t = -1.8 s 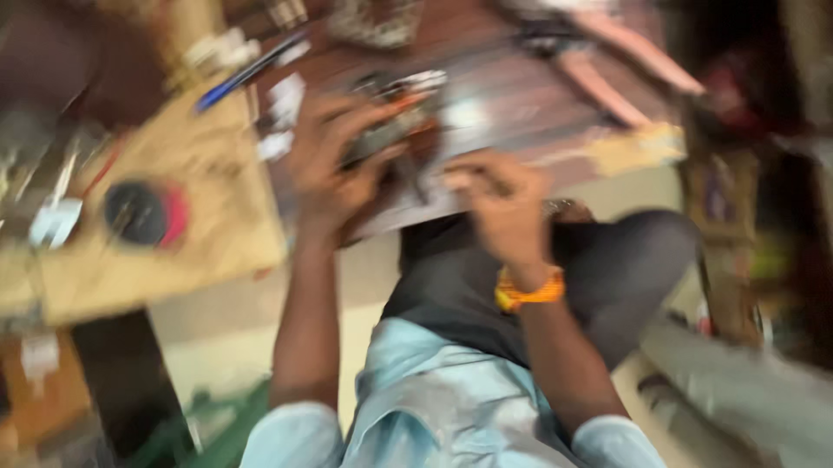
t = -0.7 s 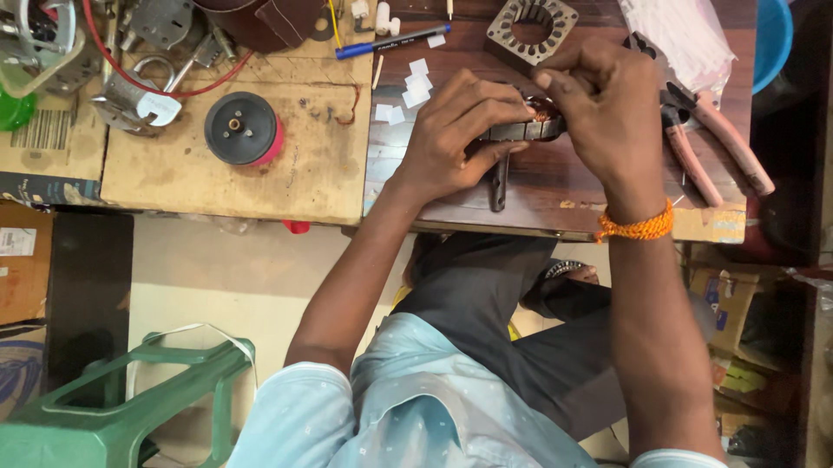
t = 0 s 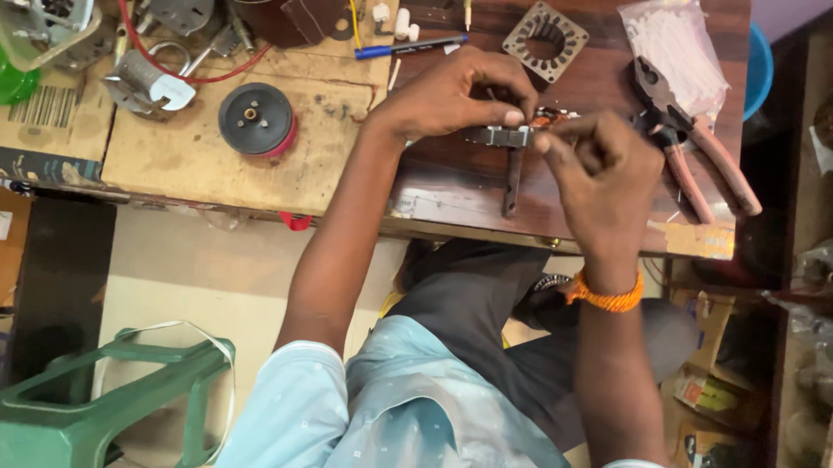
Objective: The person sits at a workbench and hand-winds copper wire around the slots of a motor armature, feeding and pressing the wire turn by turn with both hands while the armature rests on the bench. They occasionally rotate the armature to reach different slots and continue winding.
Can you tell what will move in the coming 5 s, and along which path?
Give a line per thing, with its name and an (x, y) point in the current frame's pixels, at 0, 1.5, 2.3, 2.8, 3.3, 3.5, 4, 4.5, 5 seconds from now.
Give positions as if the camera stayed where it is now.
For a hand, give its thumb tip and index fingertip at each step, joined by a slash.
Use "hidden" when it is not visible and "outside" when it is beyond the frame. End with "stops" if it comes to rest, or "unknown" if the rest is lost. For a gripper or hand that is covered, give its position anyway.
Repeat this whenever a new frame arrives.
motor armature with copper windings and shaft: (518, 134) (515, 142) (497, 138) (503, 145) (511, 141) (514, 143) (501, 145) (503, 148) (508, 142)
left hand: (517, 127)/(525, 113) (533, 117)/(528, 80) (503, 154)/(505, 123) (511, 161)/(497, 120) (530, 124)/(522, 82) (535, 116)/(540, 103) (508, 146)/(511, 126) (514, 165)/(500, 128) (532, 141)/(520, 94)
right hand: (540, 137)/(558, 138) (547, 99)/(557, 96) (504, 174)/(515, 171) (566, 157)/(575, 158) (539, 89)/(549, 88) (535, 97)/(545, 101) (511, 174)/(519, 167) (575, 164)/(583, 174) (545, 92)/(558, 97)

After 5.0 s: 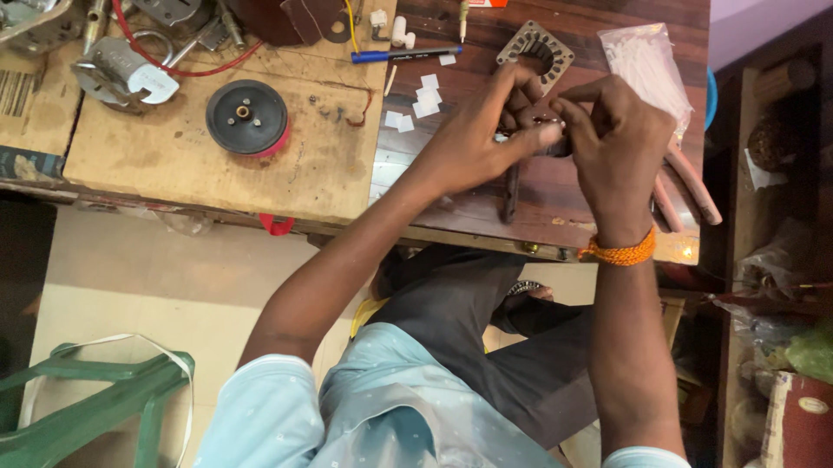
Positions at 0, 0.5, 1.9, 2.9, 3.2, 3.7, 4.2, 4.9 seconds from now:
left hand: (552, 141)/(539, 95) (534, 137)/(539, 127) (529, 163)/(541, 127) (527, 146)/(528, 124) (526, 168)/(522, 127) (527, 162)/(524, 121) (556, 109)/(552, 91) (512, 127)/(521, 122)
right hand: (561, 94)/(574, 100) (543, 155)/(561, 155) (572, 96)/(577, 103) (516, 171)/(523, 167) (544, 185)/(551, 183) (571, 127)/(581, 129) (561, 95)/(577, 101) (512, 173)/(525, 173)

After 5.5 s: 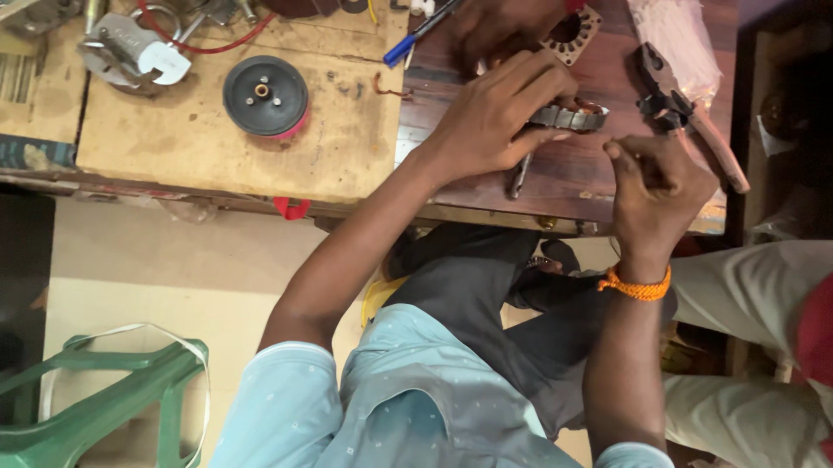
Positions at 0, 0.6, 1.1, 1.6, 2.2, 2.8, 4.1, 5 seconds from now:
motor armature with copper windings and shaft: (561, 118) (545, 115) (542, 116) (541, 114) (560, 115) (565, 117) (563, 109) (572, 111)
thin copper wire strand: (596, 140) hidden hidden hidden hidden (603, 109) hidden hidden
left hand: (555, 136)/(564, 90) (577, 122)/(560, 73) (561, 98)/(569, 86) (556, 103)/(564, 91) (568, 148)/(585, 87) (563, 132)/(578, 97) (573, 136)/(567, 99) (571, 133)/(586, 88)
right hand: (611, 145)/(620, 156) (598, 77)/(600, 77) (576, 110)/(589, 112) (559, 125)/(573, 127) (556, 162)/(562, 161) (614, 107)/(623, 114) (574, 135)/(587, 143) (576, 157)/(581, 156)

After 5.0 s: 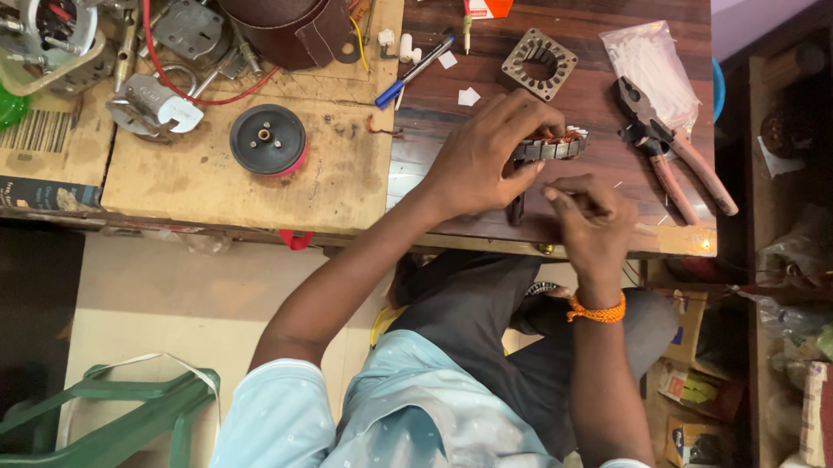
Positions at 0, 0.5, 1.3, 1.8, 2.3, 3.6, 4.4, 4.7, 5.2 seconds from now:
motor armature with copper windings and shaft: (541, 148) (540, 150) (541, 147) (543, 145) (524, 146) (542, 147) (543, 147) (535, 147) (544, 144)
thin copper wire strand: hidden (581, 135) (569, 124) hidden hidden (562, 180) hidden hidden hidden
left hand: (542, 169)/(549, 128) (539, 168)/(548, 133) (533, 164)/(543, 132) (550, 133)/(540, 93) (537, 134)/(542, 128) (549, 166)/(537, 129) (557, 128)/(545, 85) (546, 127)/(551, 123) (550, 166)/(540, 130)
right hand: (555, 189)/(559, 188) (591, 132)/(603, 137) (582, 119)/(591, 122) (559, 101)/(568, 98) (543, 155)/(558, 151) (581, 195)/(582, 193) (570, 86)/(571, 88) (558, 113)/(568, 111) (548, 186)/(550, 181)

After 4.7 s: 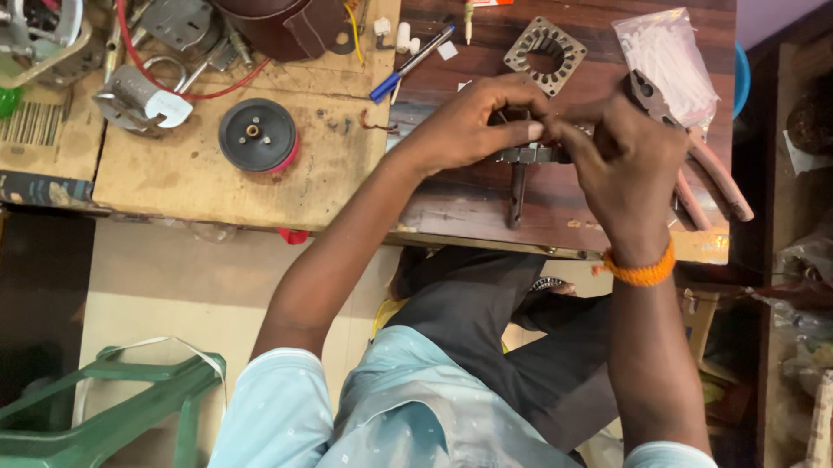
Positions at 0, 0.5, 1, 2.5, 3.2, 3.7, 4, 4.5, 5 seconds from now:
motor armature with copper windings and shaft: (531, 152) (538, 151) (542, 158) (549, 152) (537, 154) (541, 153) (527, 146) (539, 151) (536, 152)
thin copper wire strand: hidden hidden (575, 149) hidden (568, 144) hidden hidden hidden (565, 135)
left hand: (542, 132)/(549, 127) (543, 176)/(535, 136) (547, 175)/(539, 138) (557, 187)/(547, 134) (536, 167)/(566, 132) (554, 125)/(563, 106) (523, 135)/(533, 130) (543, 177)/(537, 128) (543, 171)/(537, 126)
right hand: (554, 118)/(565, 117) (544, 193)/(547, 188) (586, 151)/(594, 153) (553, 191)/(558, 188) (577, 145)/(589, 150) (567, 97)/(584, 99) (532, 158)/(548, 153) (554, 196)/(559, 196) (575, 137)/(584, 143)

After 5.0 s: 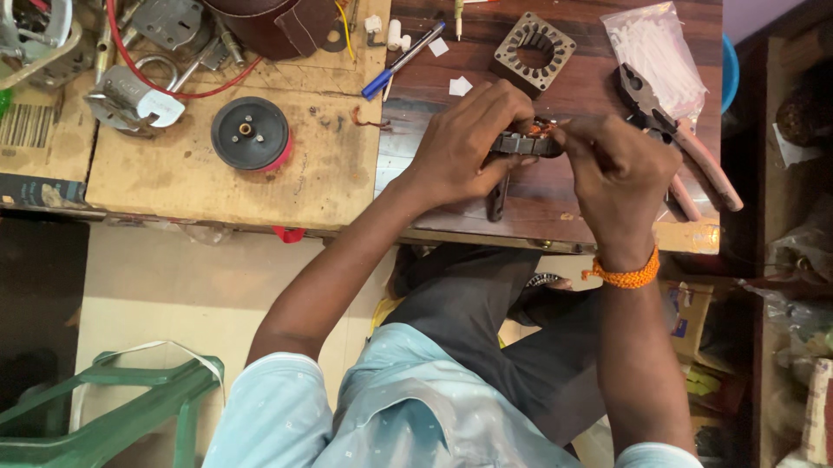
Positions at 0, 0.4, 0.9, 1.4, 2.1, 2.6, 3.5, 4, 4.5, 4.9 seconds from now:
thin copper wire strand: (551, 126) hidden hidden hidden hidden hidden (567, 174) hidden hidden hidden
left hand: (530, 162)/(522, 117) (550, 122)/(553, 90) (519, 129)/(526, 121) (510, 134)/(520, 124) (526, 164)/(533, 134) (548, 121)/(552, 89) (532, 166)/(525, 128) (548, 157)/(533, 98) (520, 133)/(526, 127) (541, 175)/(531, 133)
right hand: (560, 128)/(570, 133) (558, 84)/(575, 89) (520, 155)/(531, 150) (517, 172)/(518, 166) (576, 146)/(581, 148) (555, 93)/(571, 88) (579, 176)/(589, 178) (563, 100)/(577, 103) (535, 144)/(553, 144) (539, 172)/(550, 174)

